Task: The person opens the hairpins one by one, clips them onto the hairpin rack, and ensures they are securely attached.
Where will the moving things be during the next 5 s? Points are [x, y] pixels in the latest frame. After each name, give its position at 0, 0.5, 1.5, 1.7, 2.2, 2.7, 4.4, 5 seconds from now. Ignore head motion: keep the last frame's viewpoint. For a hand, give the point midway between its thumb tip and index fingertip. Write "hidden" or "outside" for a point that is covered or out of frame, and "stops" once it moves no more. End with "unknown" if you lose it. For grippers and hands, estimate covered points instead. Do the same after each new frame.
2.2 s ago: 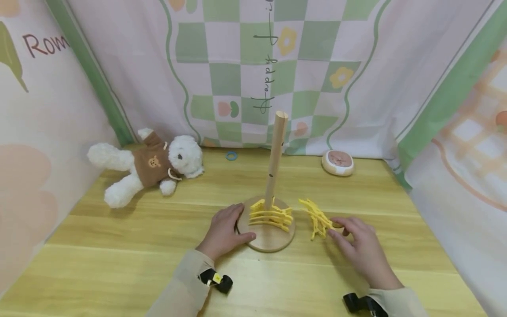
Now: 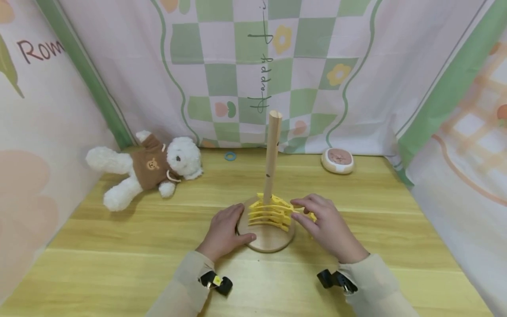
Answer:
yellow hair clip: [318, 215] [318, 215] [318, 215] [318, 215] [318, 215] [318, 215] [338, 215] [337, 206]
right hand: [301, 209] [295, 209] [300, 209] [305, 212] [316, 218] [329, 224] [349, 227] [357, 214]

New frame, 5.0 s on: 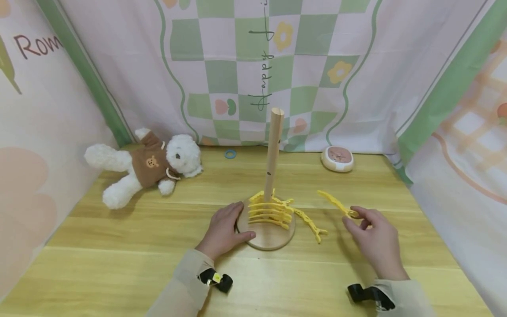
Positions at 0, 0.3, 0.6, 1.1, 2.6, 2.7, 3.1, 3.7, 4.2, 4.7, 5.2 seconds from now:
yellow hair clip: [337, 204] [326, 199] [315, 198] [294, 200] [272, 193] stops
yellow hair clip: [310, 223] [310, 223] [310, 223] [310, 223] [310, 223] [310, 223] [310, 223] [310, 223] [310, 223] [311, 223] [322, 214]
right hand: [357, 213] [348, 212] [339, 212] [319, 211] [298, 201] [297, 201] [303, 195] [318, 209] [330, 222] [331, 234] [343, 224]

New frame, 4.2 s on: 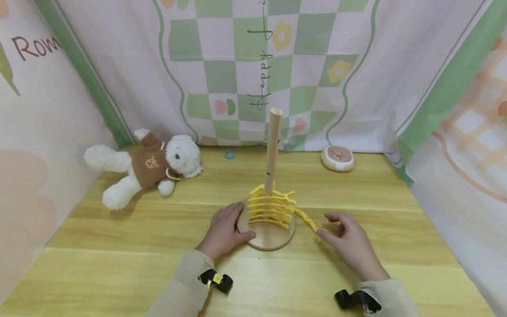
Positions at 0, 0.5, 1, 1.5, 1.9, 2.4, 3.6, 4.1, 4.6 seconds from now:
yellow hair clip: [309, 222] [310, 223] [321, 214] [319, 212] [322, 201] [312, 197] [285, 189] [286, 189] [283, 187]
right hand: [330, 222] [332, 233] [344, 224] [345, 222] [349, 215] [340, 209] [318, 194] [314, 192] [306, 191]

